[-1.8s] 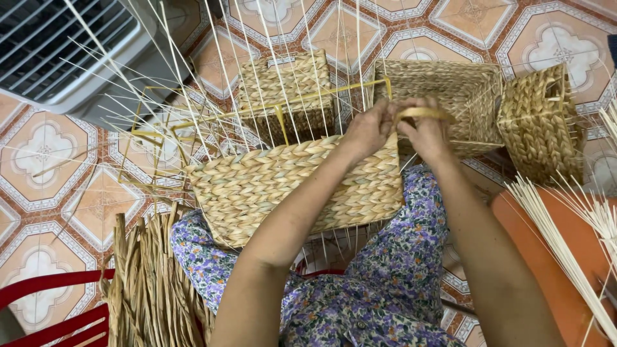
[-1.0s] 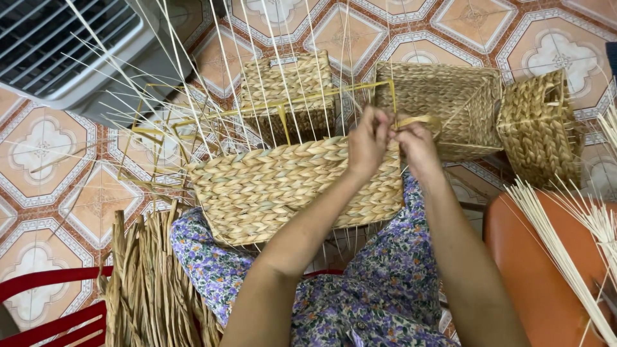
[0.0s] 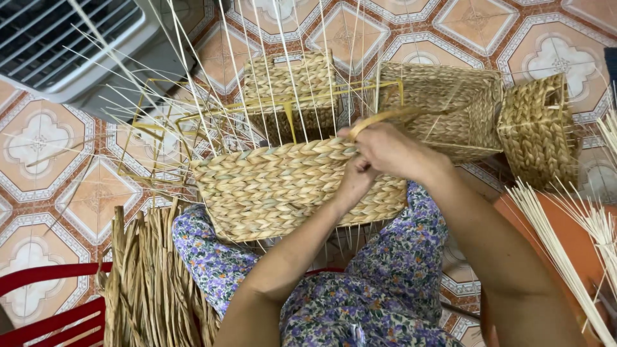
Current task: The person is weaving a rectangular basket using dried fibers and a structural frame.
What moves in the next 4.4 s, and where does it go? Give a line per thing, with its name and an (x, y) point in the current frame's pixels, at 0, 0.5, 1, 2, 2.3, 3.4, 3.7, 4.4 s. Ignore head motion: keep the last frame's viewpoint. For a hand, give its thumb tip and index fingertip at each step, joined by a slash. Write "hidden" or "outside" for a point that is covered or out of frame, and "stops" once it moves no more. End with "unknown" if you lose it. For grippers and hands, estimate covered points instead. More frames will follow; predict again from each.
long dried fiber strand: (390, 115) (440, 123) (394, 83) (303, 110) (304, 123) (323, 115) (341, 108) (318, 102)
left hand: (383, 169)/(387, 168) (366, 193)/(375, 195) (379, 112)/(383, 113) (314, 113)/(321, 102) (374, 122)/(379, 119) (388, 84)/(386, 92) (367, 73)/(398, 77) (306, 95)/(260, 76)
right hand: (371, 139)/(357, 138) (409, 121)/(405, 122) (444, 110)/(438, 105) (398, 127)/(390, 120) (401, 117)/(394, 109) (401, 116)/(400, 114) (396, 123)/(394, 115) (389, 126)/(386, 123)

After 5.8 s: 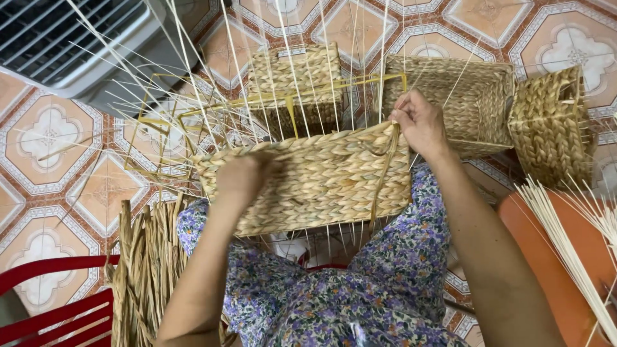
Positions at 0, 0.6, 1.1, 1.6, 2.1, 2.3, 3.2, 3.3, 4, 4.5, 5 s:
long dried fiber strand: (289, 144) (293, 146) hidden hidden hidden hidden (327, 131) (271, 105) (313, 122) (279, 146) (278, 143)
short dried fiber strand: (383, 173) (354, 177) (371, 157) (394, 103) (382, 103) (308, 107) hidden hidden hidden hidden hidden
left hand: (275, 162)/(270, 156) (388, 138)/(376, 139) (374, 129)/(381, 112) (380, 123)/(384, 126) (385, 120)/(395, 107) (381, 125)/(373, 94) (338, 136)/(337, 133) (345, 124)/(334, 114) (346, 86)/(371, 83) (316, 136)/(319, 128) (355, 126)/(349, 126)
right hand: (396, 111)/(399, 107) (395, 133)/(390, 118) (388, 122)/(388, 116) (395, 118)/(389, 118) (389, 120)/(383, 118) (389, 125)/(379, 123) (371, 132)/(369, 127) (370, 125)/(370, 123) (382, 116)/(378, 113) (374, 114)/(375, 109) (365, 129)/(362, 119)

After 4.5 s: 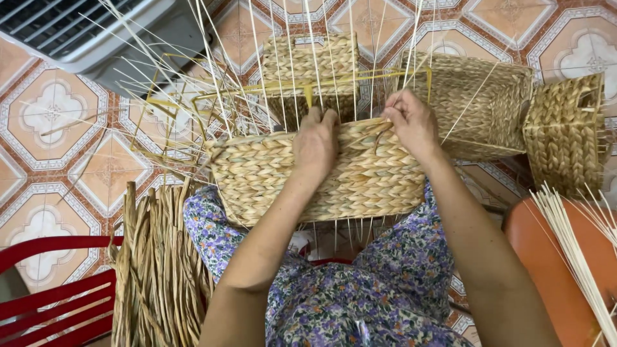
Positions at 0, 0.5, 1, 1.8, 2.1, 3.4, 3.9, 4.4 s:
unfinished woven basket on yellow frame: (317, 168) (317, 170) (317, 174) (315, 170) (317, 172) (354, 158) (341, 168) (324, 176)
short dried fiber strand: hidden hidden (371, 74) (313, 117) hidden hidden hidden hidden
long tapered dried fiber strand: hidden hidden hidden hidden hidden (139, 238) (7, 169) (273, 109)
left hand: (328, 129)/(331, 121) (368, 121)/(363, 120) (375, 113)/(376, 101) (338, 135)/(340, 127) (318, 146)/(308, 140) (152, 199)/(155, 197) (9, 177)/(13, 170) (265, 111)/(275, 103)
right hand: (388, 109)/(389, 104) (379, 124)/(376, 113) (384, 116)/(385, 109) (375, 116)/(377, 113) (383, 113)/(383, 101) (455, 163)/(449, 160) (448, 157)/(444, 154) (408, 129)/(405, 119)

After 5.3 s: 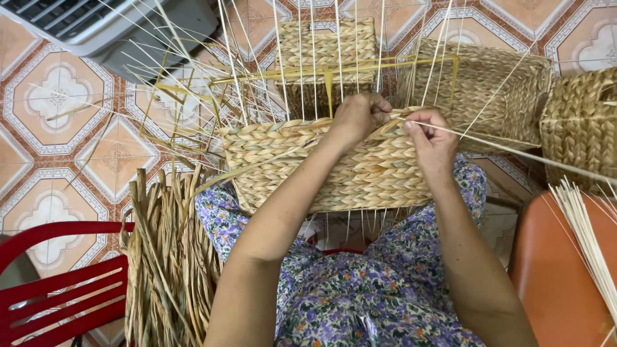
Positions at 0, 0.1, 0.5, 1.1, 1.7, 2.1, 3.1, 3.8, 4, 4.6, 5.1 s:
long tapered dried fiber strand: (501, 147) (501, 158) (414, 68) (290, 104) (324, 117) (300, 81) (312, 70) (300, 78) (302, 82) (301, 120) (313, 136)
left hand: (391, 117)/(388, 113) (386, 117)/(383, 110) (382, 130)/(384, 108) (360, 102)/(345, 94) (370, 78)/(379, 65) (337, 104)/(336, 102) (355, 115)/(360, 111) (350, 102)/(331, 61) (326, 123)/(329, 112) (276, 101)/(263, 96) (360, 147)/(358, 126)
right hand: (408, 121)/(410, 120) (405, 125)/(408, 124) (398, 94)/(400, 95) (376, 108)/(378, 109) (385, 108)/(379, 104) (379, 102)/(377, 98) (368, 105)/(369, 103) (361, 112)/(358, 108) (358, 119)/(353, 110) (359, 104)/(361, 100) (362, 104)/(363, 100)

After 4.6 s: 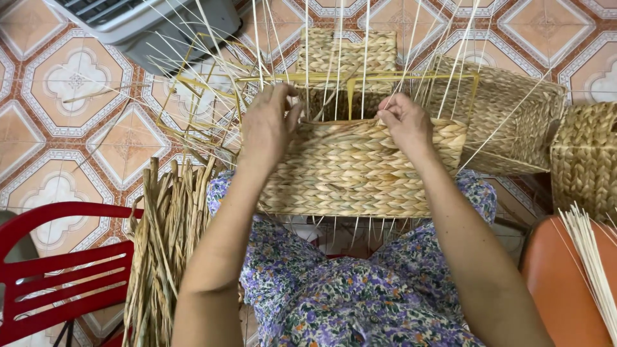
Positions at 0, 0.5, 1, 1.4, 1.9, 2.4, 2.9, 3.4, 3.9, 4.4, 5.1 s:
long tapered dried fiber strand: (323, 123) (332, 140) (316, 151) (323, 94) (364, 60) (298, 111) (315, 119) (298, 113) (343, 170) (342, 167) (335, 168)
left hand: (303, 102)/(291, 96) (379, 155)/(379, 134) (280, 170)/(288, 162) (348, 137)/(338, 137) (367, 86)/(376, 102) (332, 123)/(328, 120) (332, 127)/(330, 118) (330, 136)/(330, 129) (343, 117)/(348, 109) (344, 104)/(347, 86) (313, 107)/(321, 108)
right hand: (380, 114)/(383, 110) (383, 114)/(385, 110) (381, 133)/(376, 119) (371, 118)/(370, 118) (377, 114)/(369, 103) (367, 109)/(366, 106) (353, 131)/(353, 122) (363, 108)/(368, 102) (360, 106)/(364, 104) (360, 120)/(358, 128) (470, 146)/(468, 135)

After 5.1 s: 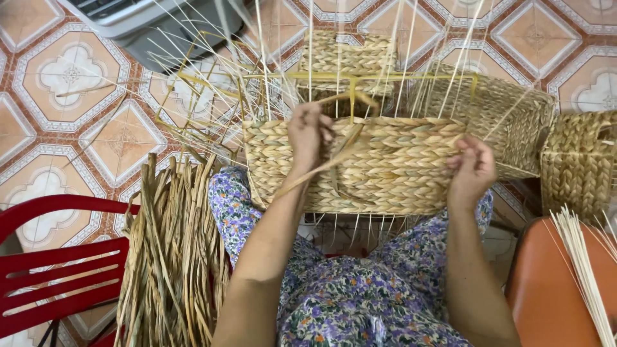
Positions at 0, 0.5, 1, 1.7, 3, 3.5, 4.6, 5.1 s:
unfinished woven basket on yellow frame: (354, 163) (352, 163) (357, 162) (358, 164) (369, 167) stops
long tapered dried fiber strand: (336, 169) (336, 169) (336, 169) (336, 169) (346, 124) (325, 85) (303, 105) hidden
left hand: (315, 106)/(323, 107) (276, 120)/(286, 128) (279, 137)/(290, 142) (214, 146)/(221, 141) (341, 130)/(339, 132) (347, 118)/(345, 126) (345, 139)/(337, 124) (306, 119)/(312, 113)
right hand: (468, 148)/(466, 137) (451, 155)/(457, 145) (452, 155)/(457, 144) (451, 154)/(457, 144) (366, 130)/(361, 112) (359, 117)/(359, 111) (350, 113)/(351, 108) (336, 125)/(333, 113)

